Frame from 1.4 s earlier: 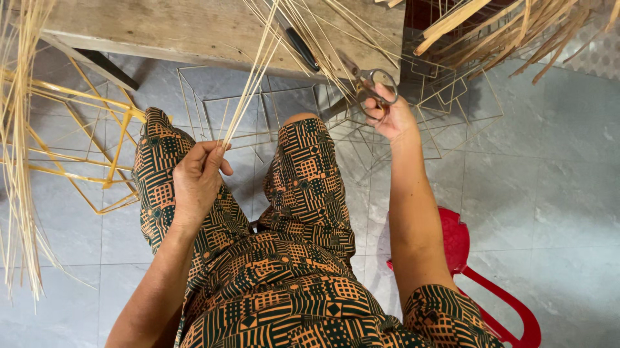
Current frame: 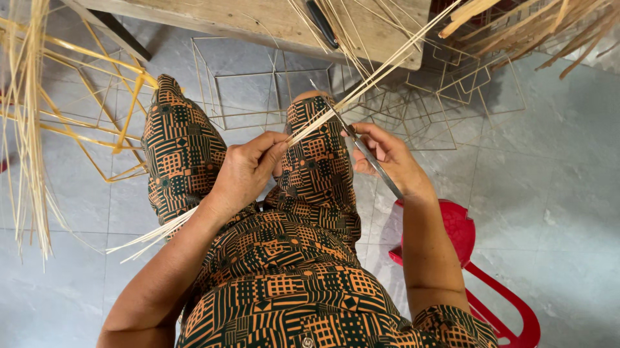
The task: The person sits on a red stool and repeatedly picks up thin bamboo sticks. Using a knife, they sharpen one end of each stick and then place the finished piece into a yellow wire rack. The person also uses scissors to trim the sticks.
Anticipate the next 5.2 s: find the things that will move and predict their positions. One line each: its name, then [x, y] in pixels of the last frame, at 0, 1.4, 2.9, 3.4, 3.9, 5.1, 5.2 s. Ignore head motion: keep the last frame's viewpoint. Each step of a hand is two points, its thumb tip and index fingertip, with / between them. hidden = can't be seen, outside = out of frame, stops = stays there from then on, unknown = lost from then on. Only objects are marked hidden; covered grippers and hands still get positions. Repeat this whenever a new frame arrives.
metal scissors: [360, 145] [367, 163] [383, 35] stops
knife with black and red handle: [314, 12] [314, 12] [314, 12] [314, 12] [314, 12] [300, 26] [311, 18]
bundle of thin bamboo sticks: [291, 141] [226, 197] [372, 80] [346, 105] [286, 78] [120, 196] [116, 201]
left hand: [285, 147]/[291, 141] [302, 155]/[308, 152] [312, 113]/[312, 80] [241, 175]/[252, 171] [216, 155]/[223, 153] [108, 247]/[108, 244] [108, 248]/[108, 246]
right hand: [353, 167]/[349, 130] [358, 182]/[355, 157] [310, 130]/[299, 131] [396, 71]/[384, 71] [358, 41]/[357, 35] [341, 28]/[331, 15] [356, 11]/[349, 7]

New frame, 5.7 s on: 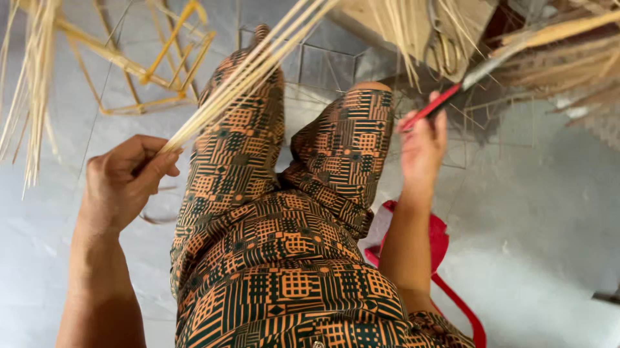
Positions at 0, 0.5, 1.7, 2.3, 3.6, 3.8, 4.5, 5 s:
knife with black and red handle: [465, 84] [486, 128] [457, 94] [461, 92] [460, 92] [464, 94] [520, 156] [596, 187]
bundle of thin bamboo sticks: [242, 82] [455, 50] outside outside outside stops
thin bamboo stick: hidden hidden hidden hidden hidden hidden [310, 56] [307, 160]
left hand: [174, 155]/[173, 151] [288, 74]/[286, 73] outside outside outside outside [319, 63]/[326, 54] [355, 172]/[369, 167]
right hand: [422, 121]/[434, 101] [401, 145]/[411, 137] [386, 131]/[391, 125] [387, 131]/[393, 126] [387, 129]/[393, 122] [389, 129]/[400, 118] [426, 158]/[437, 127] [518, 169]/[511, 161]

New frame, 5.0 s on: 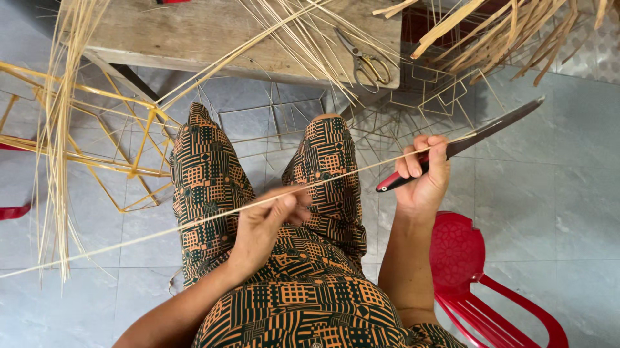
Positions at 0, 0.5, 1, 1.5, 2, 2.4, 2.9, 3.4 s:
knife with black and red handle: [460, 145] [346, 137] [353, 136] [328, 168] [325, 170] [326, 170] [324, 169] [331, 160]
thin bamboo stick: [252, 206] [274, 194] [264, 175] [269, 184] [272, 183] [272, 184] [274, 181] [279, 175]
left hand: [293, 202]/[308, 193] [305, 191]/[306, 155] [300, 151]/[300, 134] [307, 155]/[306, 141] stops
right hand: [443, 148]/[435, 144] [304, 172]/[303, 172] [364, 153]/[325, 133] [342, 177]/[319, 128] [341, 177]/[318, 133] [342, 177]/[320, 133] [339, 177]/[321, 135] [347, 164]/[329, 123]

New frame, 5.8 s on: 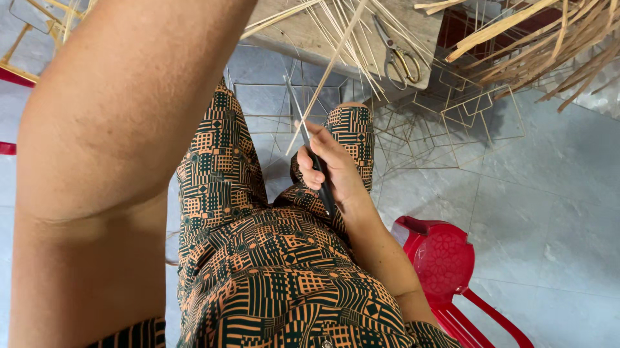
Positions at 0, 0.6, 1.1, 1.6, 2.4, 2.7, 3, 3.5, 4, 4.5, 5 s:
knife with black and red handle: [310, 147] [312, 161] [328, 157] [325, 156] [324, 158] [323, 156] [325, 157] [322, 149] [354, 126] [291, 59] [215, 115]
thin bamboo stick: hidden hidden outside [23, 84] [63, 98] [58, 80] [85, 86] [137, 114] [304, 99] [256, 74] [181, 95]
thin bamboo stick: hidden hidden hidden hidden hidden hidden [27, 107] [27, 107] [27, 107] [52, 105] [54, 100]
right hand: [315, 141]/[301, 128] [311, 154]/[302, 146] [327, 151]/[316, 141] [324, 154]/[313, 143] [324, 156]/[312, 144] [325, 155]/[312, 144] [320, 160]/[310, 150] [305, 143]/[306, 126] [333, 149]/[329, 143] [269, 54]/[270, 52] [188, 102]/[194, 105]

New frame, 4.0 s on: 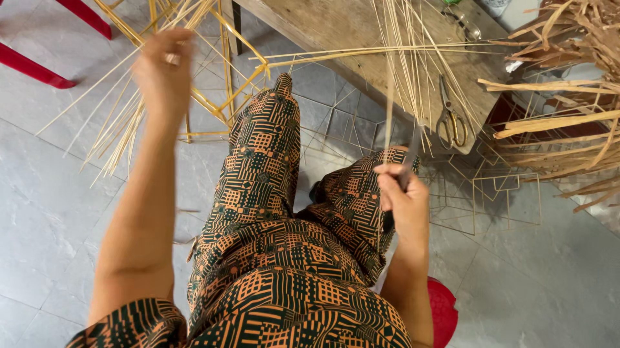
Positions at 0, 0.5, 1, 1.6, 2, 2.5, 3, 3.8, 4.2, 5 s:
knife with black and red handle: [409, 162] [368, 85] [276, 112] [287, 85] [362, 92] [477, 158] [327, 152] [397, 179] [389, 174] [388, 173]
thin bamboo stick: [388, 126] [345, 89] [264, 83] [254, 78] [271, 78] stops
thin bamboo stick: [134, 54] [143, 58] [153, 55] [198, 81] [305, 129] [408, 144] [165, 130] [351, 178] [352, 176] [351, 173]
left hand: [192, 53]/[191, 40] [150, 58]/[144, 49] [150, 50]/[147, 49] [193, 82]/[204, 83] [304, 131]/[310, 123] [235, 135]/[236, 129] [46, 99]/[62, 94] [373, 157]/[382, 137] [371, 158]/[384, 138] [369, 154]/[386, 134]
right hand: [382, 177]/[379, 170] [351, 75]/[350, 74] [258, 93]/[260, 97] [271, 74]/[269, 68] [340, 92]/[337, 93] [459, 145]/[455, 144] [318, 150]/[299, 151] [416, 191]/[405, 135] [402, 185]/[398, 140] [399, 181]/[396, 141]

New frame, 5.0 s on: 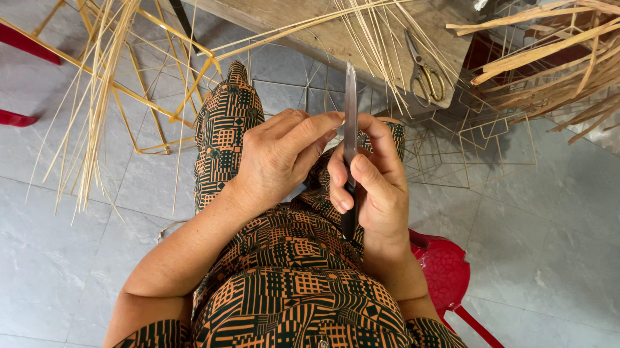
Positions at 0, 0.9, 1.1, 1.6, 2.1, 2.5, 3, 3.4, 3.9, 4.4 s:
knife with black and red handle: [350, 153] [334, 150] [329, 151] [308, 165] [326, 157] [309, 177] [320, 146] [316, 149] [312, 143] [331, 136]
thin bamboo stick: [302, 162] [297, 145] [303, 141] [290, 111] [315, 97] [276, 62] [261, 62] [263, 61] [266, 63] [292, 79]
left hand: [329, 136]/[337, 112] [321, 128]/[322, 104] [320, 124]/[316, 92] [300, 25]/[285, 12] [315, 96]/[313, 94] [275, 22]/[278, 27] [261, 31]/[264, 31] [261, 39]/[264, 39] [270, 56]/[272, 56] [302, 84]/[303, 82]
right hand: [361, 159]/[353, 118] [342, 143]/[333, 114] [335, 144]/[326, 121] [303, 146]/[296, 134] [318, 131]/[311, 118] [301, 160]/[295, 154] [310, 141]/[305, 131] [317, 131]/[312, 103] [309, 125]/[304, 102] [333, 114]/[321, 105]

